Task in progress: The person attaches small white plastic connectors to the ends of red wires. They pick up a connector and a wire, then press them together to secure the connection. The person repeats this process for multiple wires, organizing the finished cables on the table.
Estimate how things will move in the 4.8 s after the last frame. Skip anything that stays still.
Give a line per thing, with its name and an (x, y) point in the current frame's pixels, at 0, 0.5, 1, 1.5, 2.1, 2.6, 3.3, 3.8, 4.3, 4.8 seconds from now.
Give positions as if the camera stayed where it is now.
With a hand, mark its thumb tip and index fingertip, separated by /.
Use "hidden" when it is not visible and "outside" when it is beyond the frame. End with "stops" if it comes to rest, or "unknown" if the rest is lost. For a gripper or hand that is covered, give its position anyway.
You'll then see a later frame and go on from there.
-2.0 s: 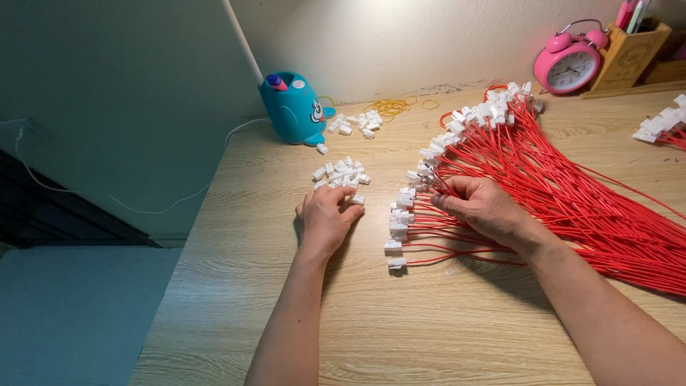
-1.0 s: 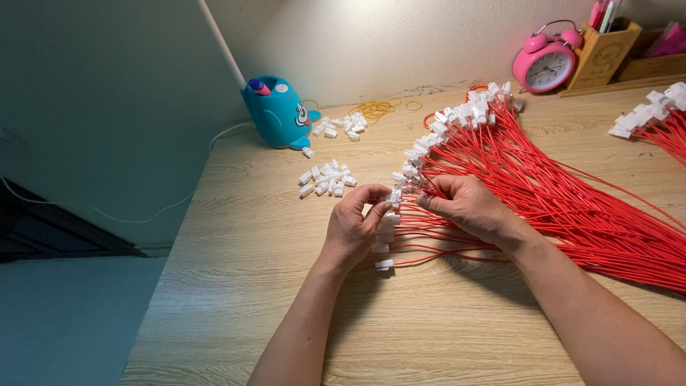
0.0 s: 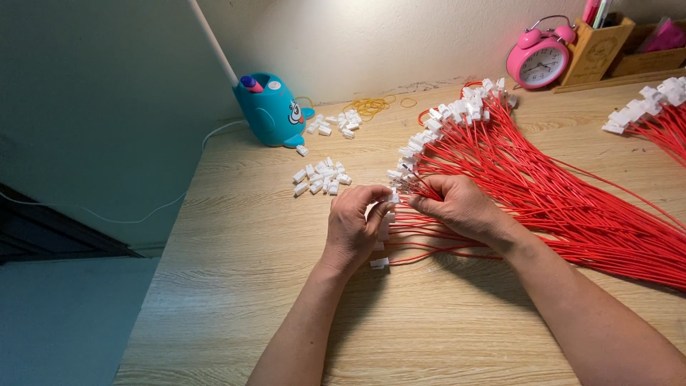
small white plastic connector: (393, 196) (397, 200) (400, 209) hidden hidden hidden hidden hidden hidden hidden
small white plastic connector: hidden hidden hidden hidden hidden hidden (333, 185) (347, 190) (361, 195) (380, 194)
left hand: (393, 202)/(389, 192) (397, 204)/(395, 195) (400, 216)/(396, 205) (389, 191)/(391, 188) (386, 194)/(390, 195) (388, 196)/(393, 198) (337, 190)/(331, 172) (345, 202)/(342, 198) (363, 203)/(366, 192) (370, 185)/(369, 185)
right hand: (413, 203)/(414, 202) (412, 204)/(411, 204) (407, 204)/(408, 204) (394, 209)/(395, 211) (402, 197)/(407, 199) (406, 199)/(412, 200) (410, 189)/(407, 196) (401, 188)/(406, 199) (410, 200)/(411, 201) (413, 198)/(415, 196)

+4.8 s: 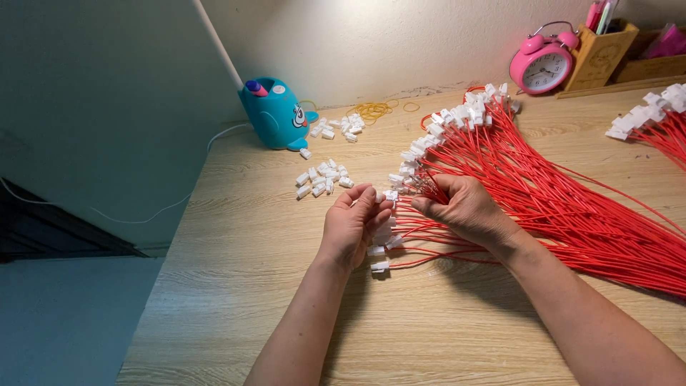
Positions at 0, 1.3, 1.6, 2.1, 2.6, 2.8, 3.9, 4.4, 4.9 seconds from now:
bundle of red wires: (512, 180) (511, 180) (512, 179) (513, 178) (510, 179) (511, 179) (527, 173) (528, 184) (505, 188)
small white plastic connector: (381, 197) (394, 196) (391, 196) (395, 195) hidden hidden hidden hidden hidden
left hand: (371, 189)/(370, 189) (386, 191)/(381, 193) (391, 192)/(384, 193) (399, 200)/(387, 197) (404, 193)/(401, 186) (402, 195)/(402, 191) (423, 231)/(421, 212) (422, 243)/(419, 219) (421, 241)/(424, 220)
right hand: (413, 202)/(415, 200) (416, 203)/(414, 199) (406, 203)/(405, 198) (407, 204)/(409, 205) (401, 204)/(402, 203) (400, 208)/(400, 205) (451, 183)/(440, 186) (433, 222)/(428, 222) (437, 211)/(439, 223)

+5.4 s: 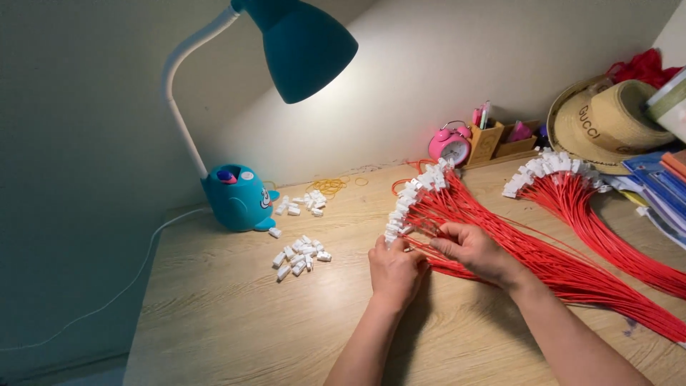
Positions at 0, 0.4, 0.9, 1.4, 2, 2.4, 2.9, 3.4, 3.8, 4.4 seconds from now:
bundle of red wires: (477, 231) (487, 230) (489, 224) (495, 219) (495, 219) (492, 220) (488, 221) (495, 219) (493, 217) (490, 223)
small white plastic connector: hidden hidden hidden hidden (385, 236) (390, 244) (389, 247) (397, 250) (399, 251) (406, 255)
left hand: (426, 267)/(422, 262) (408, 247)/(401, 238) (410, 267)/(410, 261) (332, 243)/(339, 241) (393, 238)/(384, 220) (384, 243)/(380, 239) (382, 248)/(385, 241) (389, 249)/(391, 241) (392, 251)/(394, 242) (400, 251)/(399, 244)
right hand: (428, 241)/(432, 247) (416, 235)/(423, 244) (416, 257)/(414, 260) (423, 238)/(414, 236) (428, 241)/(417, 240) (428, 242)/(424, 244) (422, 247)/(426, 249) (420, 235)/(423, 238) (419, 236)/(424, 240) (416, 244)/(424, 249)

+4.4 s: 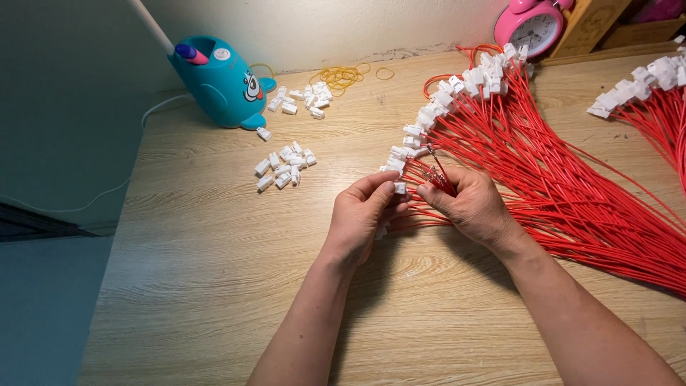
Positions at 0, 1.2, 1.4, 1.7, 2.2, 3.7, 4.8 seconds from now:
small white plastic connector: (400, 189) (394, 169) (400, 169) (394, 169) hidden hidden hidden
small white plastic connector: hidden hidden hidden hidden hidden (372, 161) (390, 174)
left hand: (392, 184)/(395, 174) (398, 177)/(395, 171) (406, 178)/(399, 159) (403, 176)/(404, 177) (378, 167)/(376, 169) (388, 166)/(369, 152) (378, 171)/(382, 163)
right hand: (408, 181)/(417, 189) (414, 184)/(417, 193) (410, 199)/(411, 201) (416, 192)/(416, 195) (408, 187)/(410, 188) (414, 176)/(420, 192) (417, 187)/(420, 187)

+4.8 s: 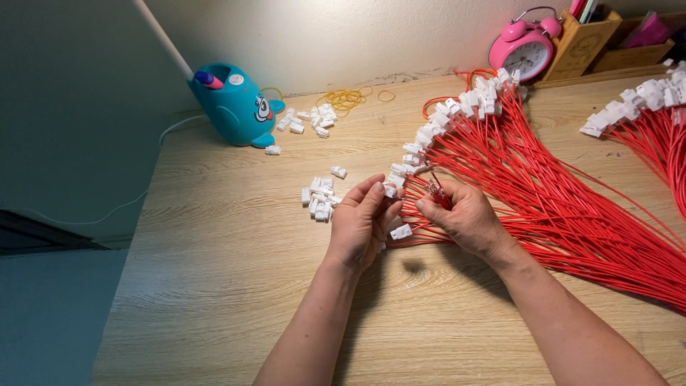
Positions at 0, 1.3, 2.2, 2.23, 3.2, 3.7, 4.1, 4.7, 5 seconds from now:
left hand: (379, 188)/(383, 180) (393, 191)/(391, 185) (395, 191)/(393, 186) (395, 191)/(394, 186) (419, 197)/(415, 188) (402, 193)/(407, 198) (399, 190)/(399, 189) (392, 182)/(395, 182) (340, 173)/(344, 156)

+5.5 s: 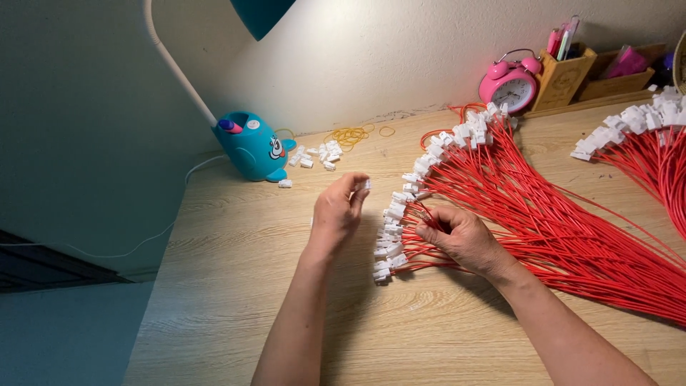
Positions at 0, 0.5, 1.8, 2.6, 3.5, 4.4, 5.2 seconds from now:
small white plastic connector: (367, 184) (394, 204) (398, 216) (404, 221) hidden hidden hidden
left hand: (366, 191)/(367, 179) (392, 207)/(393, 195) (394, 220)/(398, 210) (405, 225)/(405, 216) (409, 219)/(407, 212) (409, 221)/(405, 214) (349, 200)/(354, 190)
right hand: (417, 228)/(422, 229) (420, 224)/(420, 225) (412, 219)/(412, 218) (419, 224)/(421, 227) (413, 228)/(414, 230) (420, 221)/(421, 225) (413, 223)/(413, 223)

